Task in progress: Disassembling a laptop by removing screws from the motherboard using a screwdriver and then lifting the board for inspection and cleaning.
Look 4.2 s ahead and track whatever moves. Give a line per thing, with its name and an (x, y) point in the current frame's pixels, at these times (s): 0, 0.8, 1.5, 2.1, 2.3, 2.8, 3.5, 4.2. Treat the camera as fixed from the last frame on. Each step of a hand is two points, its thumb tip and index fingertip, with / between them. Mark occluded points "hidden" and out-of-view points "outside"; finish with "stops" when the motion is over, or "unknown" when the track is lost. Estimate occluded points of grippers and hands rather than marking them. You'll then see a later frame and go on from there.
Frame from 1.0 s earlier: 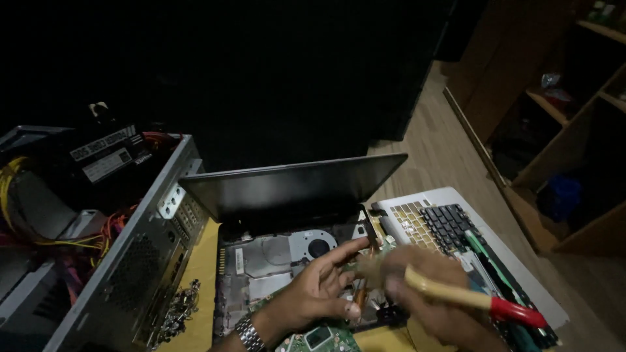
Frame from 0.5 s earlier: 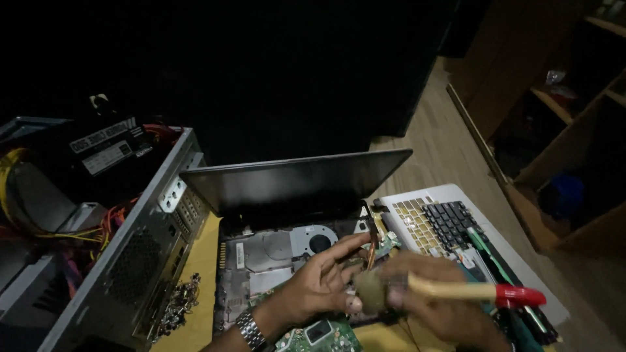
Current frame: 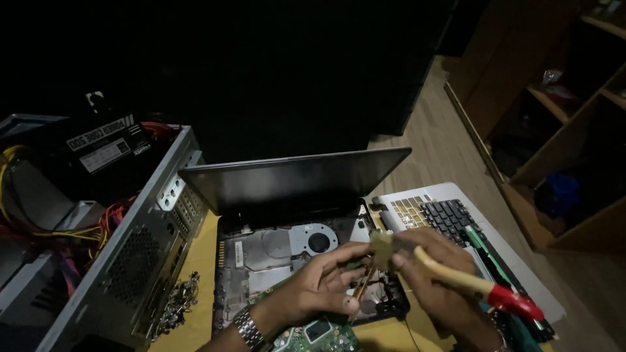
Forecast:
paintbrush with red-tipped wooden handle: (452, 276) (448, 276) (451, 259) (410, 273) (410, 274) (430, 269) (438, 280) (438, 279)
copper laptop heatsink: (365, 281) (361, 270) (388, 247) (358, 269) (357, 270) (351, 266) (361, 287) (359, 287)
left hand: (357, 305)/(377, 250) (346, 281)/(370, 241) (362, 282)/(370, 244) (368, 329)/(336, 205) (362, 329)/(338, 209) (351, 320)/(346, 213) (353, 332)/(366, 232) (352, 335)/(368, 235)
right hand: (394, 261)/(393, 242) (403, 256)/(393, 248) (395, 252)/(387, 259) (370, 276)/(367, 283) (366, 279)/(361, 289) (400, 265)/(378, 276) (383, 274)/(384, 255) (385, 275)/(386, 257)

